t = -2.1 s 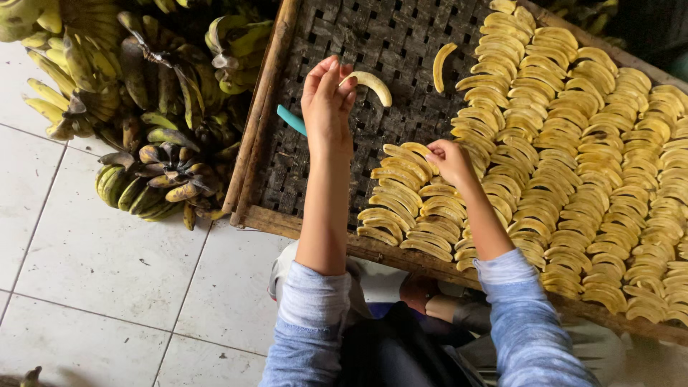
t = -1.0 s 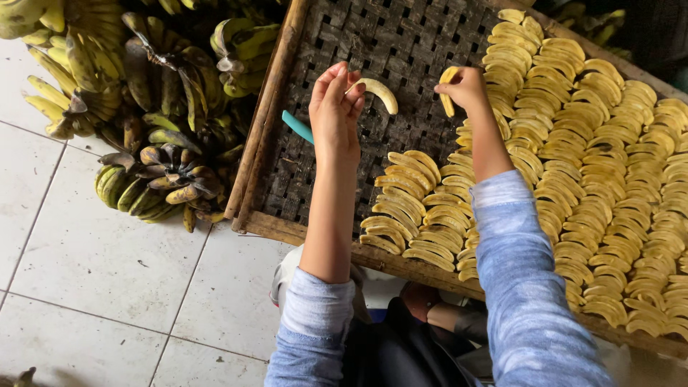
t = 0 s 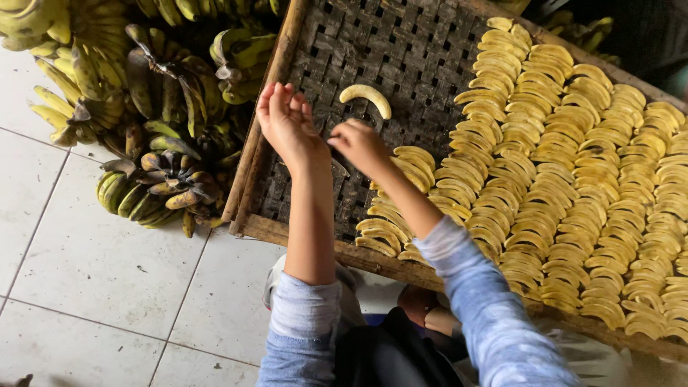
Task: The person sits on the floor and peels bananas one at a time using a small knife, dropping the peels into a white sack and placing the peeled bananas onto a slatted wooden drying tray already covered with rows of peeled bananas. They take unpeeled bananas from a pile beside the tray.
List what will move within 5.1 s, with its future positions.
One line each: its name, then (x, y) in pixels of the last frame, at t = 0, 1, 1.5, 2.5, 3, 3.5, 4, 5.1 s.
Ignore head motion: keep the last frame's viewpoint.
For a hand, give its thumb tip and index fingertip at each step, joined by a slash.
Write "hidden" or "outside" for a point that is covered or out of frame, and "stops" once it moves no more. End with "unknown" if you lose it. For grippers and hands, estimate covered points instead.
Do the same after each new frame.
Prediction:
small knife with teal handle: hidden (335, 123) (363, 86) (429, 190) (395, 182) (381, 173) hidden (366, 115)
curved peeled banana: (368, 95) (368, 95) (362, 98) (357, 120) (360, 123) (359, 122) (369, 121) (388, 133)
left hand: (276, 89)/(272, 86) (282, 98)/(278, 95) (324, 85)/(325, 80) (319, 80)/(340, 64) (321, 84)/(341, 72) (323, 82)/(342, 75) (335, 84)/(350, 81) (376, 89)/(383, 92)
right hand: (329, 139)/(332, 135) (336, 144)/(350, 125) (359, 106)/(377, 100) (409, 202)/(413, 188) (403, 192)/(401, 162) (392, 181)/(390, 150) (388, 155)/(385, 123) (405, 125)/(393, 99)

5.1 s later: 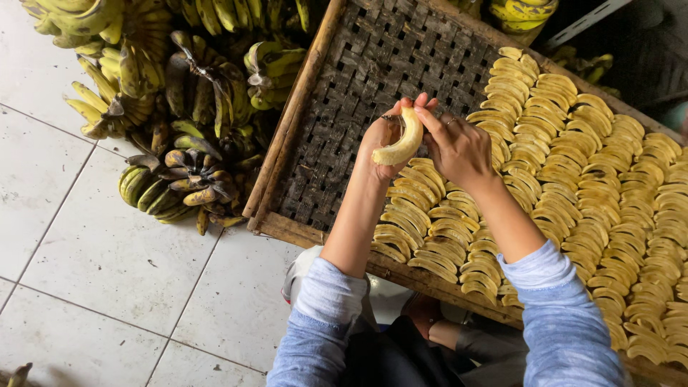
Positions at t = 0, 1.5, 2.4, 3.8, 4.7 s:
small knife with teal handle: (393, 120) hidden hidden (504, 246) (504, 246)
curved peeled banana: (409, 141) (446, 165) (414, 134) hidden hidden
left hand: (399, 100)/(407, 103) (440, 116)/(457, 131) (407, 109)/(401, 97) (473, 111)/(462, 97) (486, 229)/(484, 222)
right hand: (426, 134)/(418, 108) (469, 155)/(468, 146) (445, 144)/(443, 141) (524, 202)/(520, 197) (522, 276)/(529, 266)

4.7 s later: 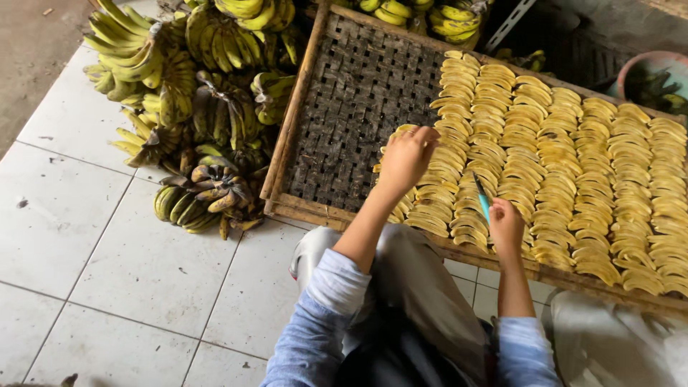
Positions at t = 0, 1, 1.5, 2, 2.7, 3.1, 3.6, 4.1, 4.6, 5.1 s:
white sack of peels: (618, 344) outside (658, 375) (606, 380) (586, 362) (591, 356) (584, 358) (552, 345) (489, 309) (368, 284)
left hand: (436, 141)/(434, 137) (514, 152)/(516, 149) (611, 280)/(612, 272) (572, 343)/(575, 339) (564, 318)/(572, 321) (568, 307)/(568, 307) (542, 315)/(543, 308) (497, 299)/(514, 303) (435, 277)/(457, 277) (315, 281)/(334, 277)
right hand: (489, 200)/(494, 193) outside (617, 378)/(613, 365) outside (620, 366)/outside outside outside outside (527, 315)/(576, 312) (410, 286)/(412, 273)

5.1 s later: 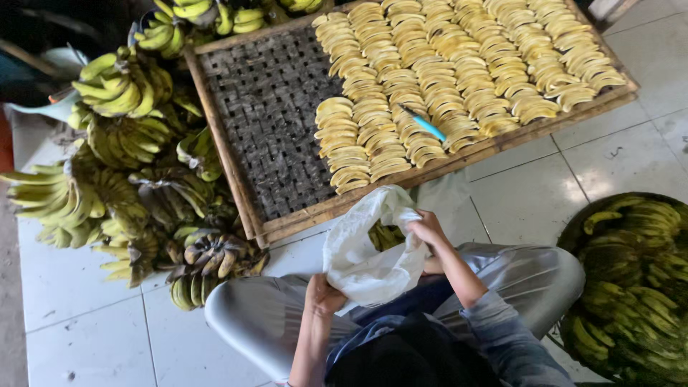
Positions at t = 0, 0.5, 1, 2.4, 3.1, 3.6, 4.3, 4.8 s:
small knife with teal handle: (421, 123) (421, 123) (421, 123) (421, 123) (413, 115) (426, 115) (344, 220) (335, 226)
white sack of peels: (374, 245) (318, 268) (352, 249) (348, 249) (340, 253) stops
left hand: (333, 271)/(345, 258) (264, 305)/(273, 288) (274, 307)/(257, 305) (332, 327)/(341, 279) (310, 194)/(309, 186) (260, 198)/(259, 187) (189, 237)/(183, 246) (189, 239)/(185, 250)
right hand: (404, 224)/(399, 214) (375, 237)/(369, 229) (404, 207)/(391, 213) (321, 213)/(322, 203) (399, 112)/(404, 91) (404, 121)/(413, 109) (328, 228)/(326, 216) (320, 229)/(314, 220)

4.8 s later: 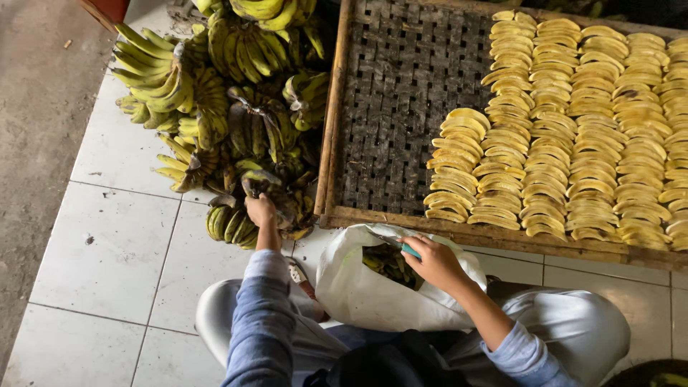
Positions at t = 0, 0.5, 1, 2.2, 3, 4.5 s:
small knife with teal handle: (404, 246) (420, 258) (432, 266) (391, 265) (375, 239) (383, 208)
bunch of dark overripe bananas: (274, 202) (319, 133) (385, 184) (377, 188) stops
short ripe yellow-brown banana: hidden hidden hidden (329, 197) (344, 192) (310, 183)
left hand: (259, 184)/(249, 192) (319, 159)/(308, 154) (390, 218)/(384, 191) (346, 192)/(324, 183) (353, 197)/(341, 182) (327, 190)/(309, 170)
right hand: (403, 254)/(401, 240) (419, 265)/(417, 250) (428, 273)/(425, 258) (371, 254)/(380, 251) (370, 235)/(377, 219) (376, 218)/(380, 209)

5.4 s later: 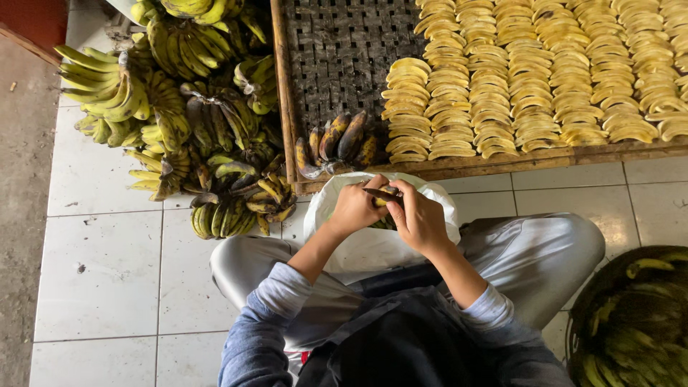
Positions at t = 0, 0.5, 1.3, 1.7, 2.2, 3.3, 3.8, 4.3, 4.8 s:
small knife with teal handle: (389, 197) (371, 200) (413, 203) (400, 195) (370, 181) (358, 182) (382, 174) (387, 175) (397, 178)
short ripe yellow-brown banana: (383, 196) (367, 200) (363, 192) (339, 182) (339, 179) (340, 177) (356, 175) (357, 166) (348, 162)
left hand: (393, 204)/(385, 187) (377, 210)/(374, 185) (371, 206)/(364, 180) (314, 160)/(328, 154) (318, 162)/(333, 151) (324, 160)/(329, 153) (360, 162)/(358, 155) (344, 149)/(360, 147) (333, 150)/(339, 143)
right hand: (390, 202)/(395, 183) (375, 206)/(376, 186) (412, 190)/(409, 202) (386, 207)/(392, 202) (359, 180)/(362, 183) (350, 177)/(354, 175) (368, 169)/(366, 171) (386, 159)/(378, 160) (399, 158)/(391, 156)

